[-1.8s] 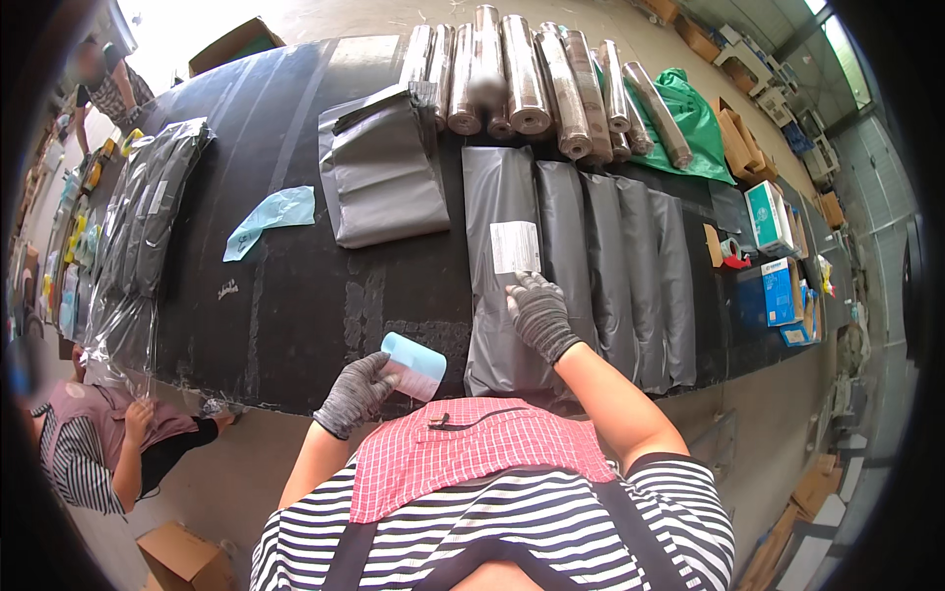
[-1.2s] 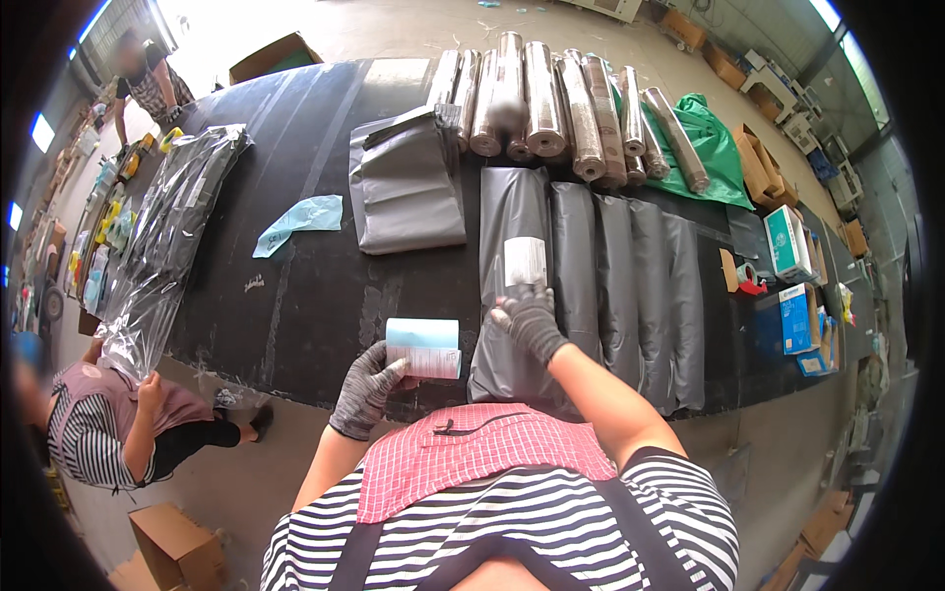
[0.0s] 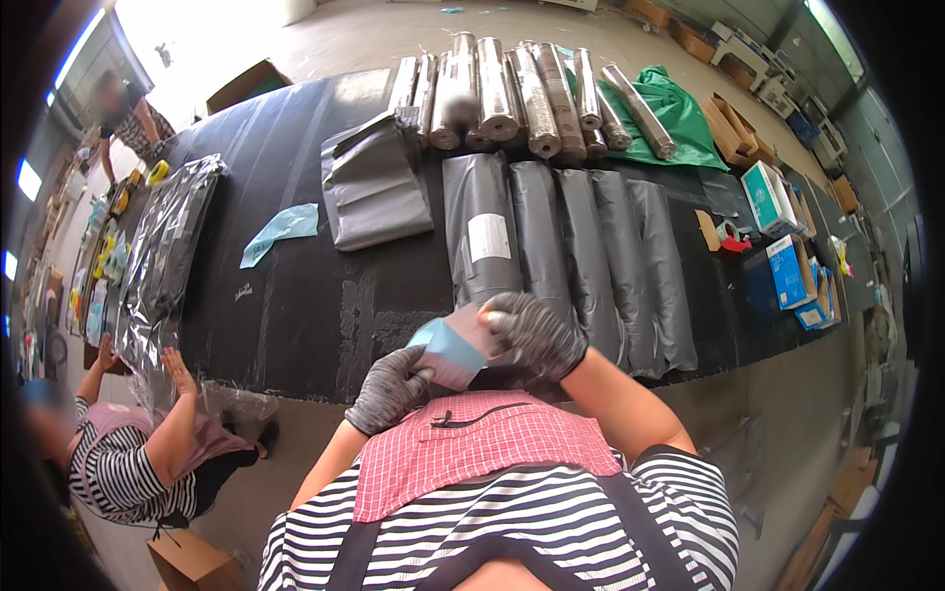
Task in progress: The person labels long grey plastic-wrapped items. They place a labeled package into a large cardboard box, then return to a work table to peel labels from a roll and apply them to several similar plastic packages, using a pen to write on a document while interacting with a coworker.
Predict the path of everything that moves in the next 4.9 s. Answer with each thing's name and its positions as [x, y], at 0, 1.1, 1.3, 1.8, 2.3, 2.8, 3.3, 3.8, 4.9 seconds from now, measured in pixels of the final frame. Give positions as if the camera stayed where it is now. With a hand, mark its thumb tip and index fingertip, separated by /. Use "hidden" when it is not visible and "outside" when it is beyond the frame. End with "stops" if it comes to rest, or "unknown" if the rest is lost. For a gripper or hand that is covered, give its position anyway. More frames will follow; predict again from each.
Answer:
white printed label: [475, 331] [541, 243] stops
white printed label: hidden hidden hidden hidden [456, 339] [533, 289] [600, 245] [585, 254] [594, 254]
rolled strip of blue-backed labels: [447, 355] [435, 342] [434, 330] [471, 320] [436, 339] [462, 330] [464, 327] [463, 333] [499, 327]
left hand: [433, 375]/[430, 353] [420, 359]/[422, 344] [419, 349]/[418, 335] [456, 366]/[458, 348] [455, 365]/[456, 354] [444, 366]/[443, 351] [442, 361]/[447, 350] [444, 364]/[446, 352] [480, 372]/[484, 361]
right hand: [488, 317]/[484, 322] [525, 252]/[524, 230] [521, 267]/[523, 244] [492, 288]/[481, 293] [472, 354]/[471, 336] [569, 277]/[562, 279] [597, 265]/[597, 254] [568, 256]/[566, 238] [544, 288]/[543, 278]

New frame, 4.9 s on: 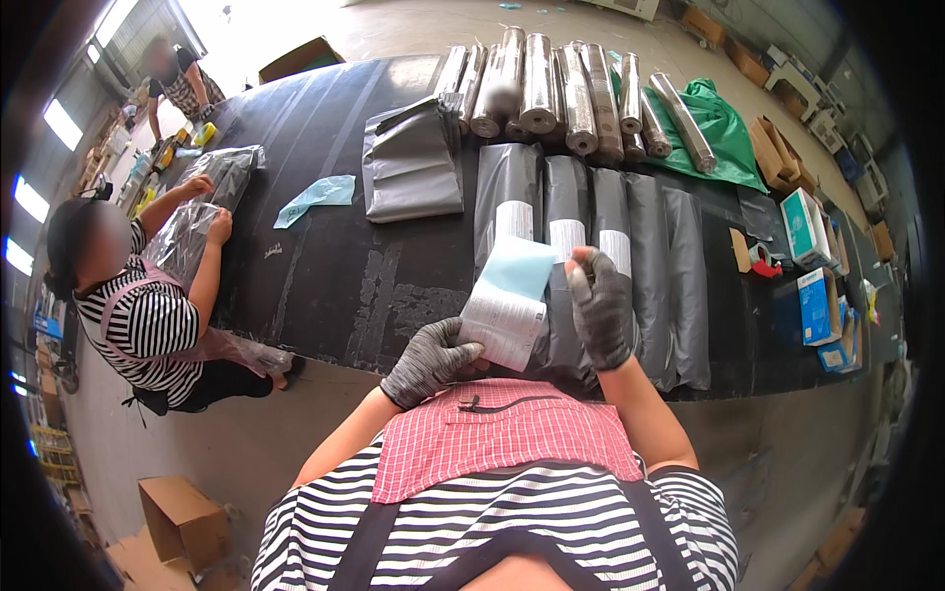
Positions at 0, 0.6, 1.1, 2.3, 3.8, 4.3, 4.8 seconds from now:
white printed label: hidden [543, 321] [674, 239] [655, 268] stops
white printed label: hidden hidden hidden hidden [665, 257] [708, 260] [690, 257]
rolled strip of blue-backed labels: [506, 306] [500, 333] [513, 313] [511, 312] [524, 305] stops
left hand: [481, 347]/[487, 338] [484, 355]/[483, 334] [481, 353]/[483, 338] [501, 318]/[498, 306] [491, 349]/[494, 335] [495, 348]/[498, 336] [511, 345]/[512, 336]
right hand: [556, 273]/[556, 263] [560, 316]/[550, 318] [672, 260]/[672, 252] [605, 301]/[600, 298] [679, 275]/[675, 270] [697, 280]/[696, 271] [683, 272]/[685, 255]

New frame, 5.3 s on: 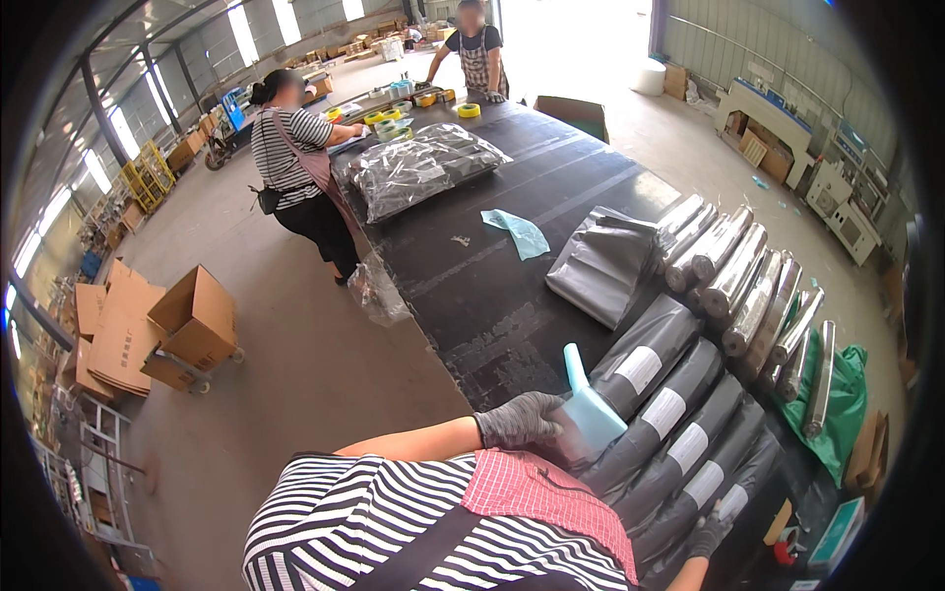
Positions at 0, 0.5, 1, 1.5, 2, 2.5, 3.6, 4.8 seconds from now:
rolled strip of blue-backed labels: [589, 423] [583, 435] [503, 450] [345, 410] [279, 360] [247, 272] [203, 212] [255, 152]
torn blue backing paper: hidden hidden hidden hidden hidden [286, 297] [220, 242] [251, 184]
left hand: [560, 432]/[575, 416] [560, 441]/[563, 435] [496, 444]/[489, 438] [341, 409]/[347, 399] [277, 353]/[281, 354] [230, 275]/[243, 282] [214, 249]/[219, 256] [246, 185]/[248, 181]
right hand: [704, 521]/[723, 502] [616, 454]/[603, 445] [540, 451]/[546, 426] [352, 392]/[360, 389] [289, 340]/[296, 343] [270, 281]/[272, 275] [211, 211]/[212, 218] [258, 155]/[257, 159]

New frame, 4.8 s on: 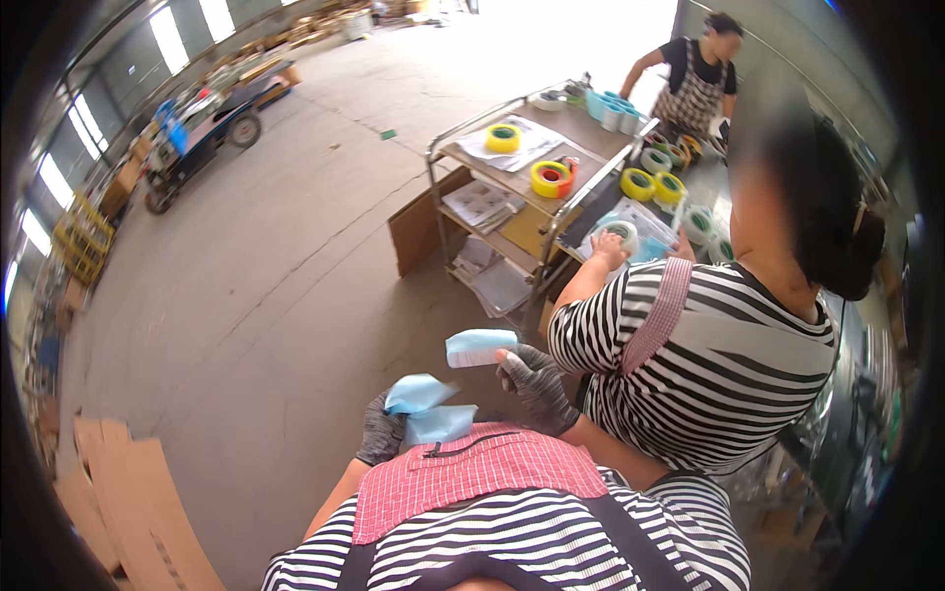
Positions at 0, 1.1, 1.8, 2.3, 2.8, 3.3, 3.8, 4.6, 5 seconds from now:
rolled strip of blue-backed labels: [481, 349] [640, 284] [731, 276] [729, 274] [728, 263] stops
torn blue backing paper: [427, 408] [492, 289] hidden hidden hidden hidden hidden hidden hidden
barcode label strip: hidden [608, 236] [608, 236] [608, 236] [608, 236] [618, 222] [629, 208] [647, 221] [648, 222]
clear tape roll: [616, 236] [616, 236] [616, 236] [616, 236] [616, 236] [615, 253] [622, 249] [645, 221] [645, 221]
left hand: [403, 410]/[405, 398] [496, 277]/[499, 280] [544, 311]/[543, 313] [553, 298]/[547, 301] [597, 237]/[603, 236] [608, 250]/[607, 249] [605, 196]/[603, 199] [628, 221]/[624, 226] [630, 221]/[625, 229]
right hand: [499, 357]/[497, 369] [643, 294]/[636, 300] [732, 276]/[735, 286] [730, 269]/[737, 274] [722, 265]/[730, 265] [610, 278]/[622, 273] [619, 268]/[632, 263] [657, 227]/[646, 228] [658, 228]/[651, 228]

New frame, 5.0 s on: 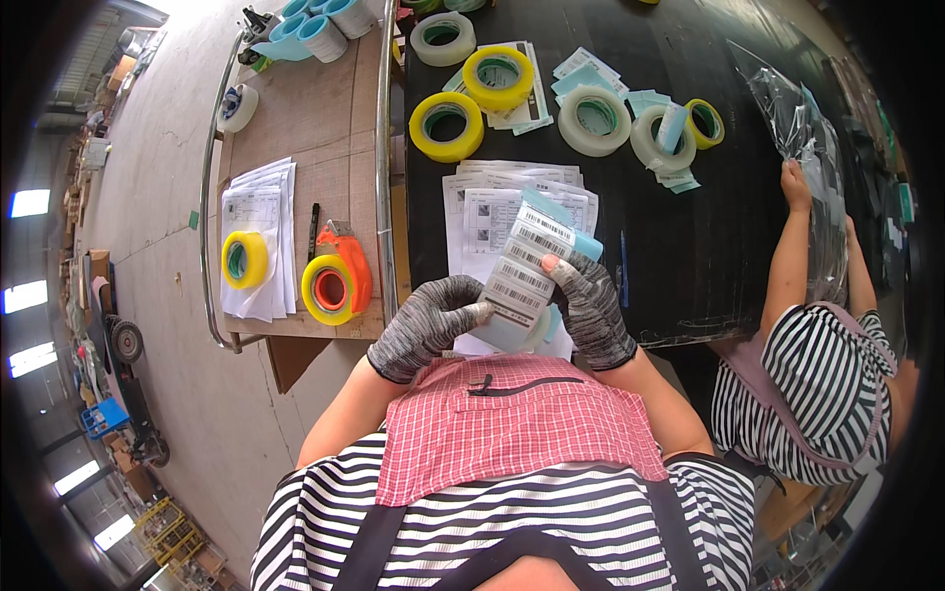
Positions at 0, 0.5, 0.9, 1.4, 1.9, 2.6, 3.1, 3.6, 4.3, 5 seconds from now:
barcode label strip: [526, 269] [528, 265] [525, 282] [447, 263] [460, 255] [512, 273] stops
blue pen: [625, 269] [625, 269] [625, 269] [625, 269] [610, 269] [585, 268] [610, 249] [627, 230] [625, 236] [608, 234]
left hand: [494, 309]/[493, 298] [500, 310]/[498, 297] [504, 308]/[504, 296] [435, 266]/[439, 259] [444, 256]/[451, 248] [491, 289]/[500, 287] stops
right hand: [552, 261]/[532, 245] [548, 265]/[530, 251] [545, 266]/[526, 259] [622, 263]/[634, 257] [556, 290]/[556, 278] [590, 275]/[574, 269] [601, 240]/[593, 229] [604, 235]/[593, 233] [600, 241]/[592, 239] [582, 231]/[583, 225]

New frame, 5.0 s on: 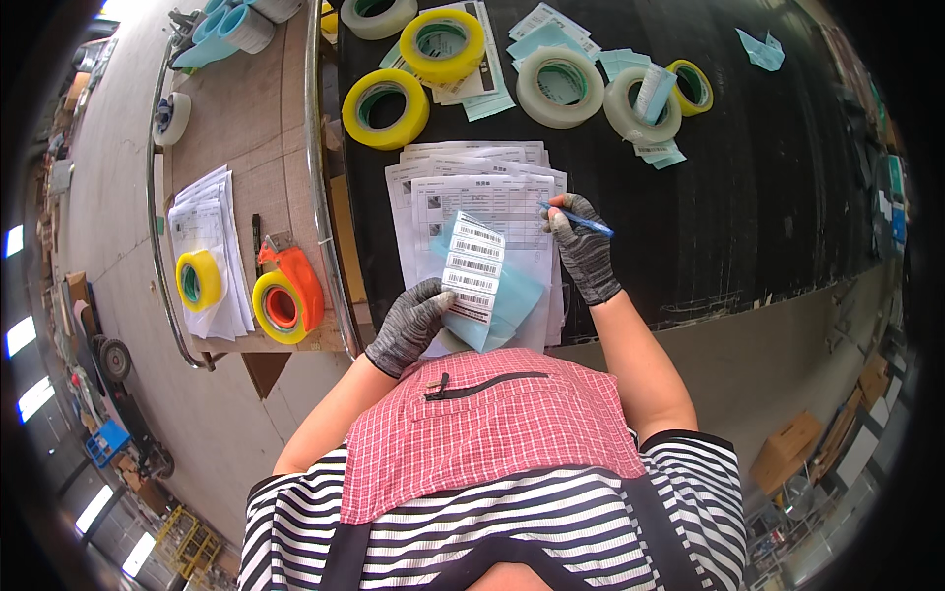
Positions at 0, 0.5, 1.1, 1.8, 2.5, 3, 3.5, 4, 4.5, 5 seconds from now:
barcode label strip: [473, 272] [473, 271] [473, 272] [473, 272] [472, 272] [473, 273] [464, 268] [412, 249] [381, 272] [382, 271]
blue pen: [579, 220] [579, 220] [576, 217] [577, 216] [577, 217] [577, 216] [596, 253] [598, 247] stops
right hand: [550, 214]/[551, 207] [551, 213]/[551, 208] [548, 212]/[549, 207] [548, 211]/[548, 207] [546, 211]/[550, 208] [548, 212]/[549, 207] [599, 232]/[619, 207] [605, 225]/[620, 207] [606, 218]/[626, 200] [607, 219]/[625, 201]

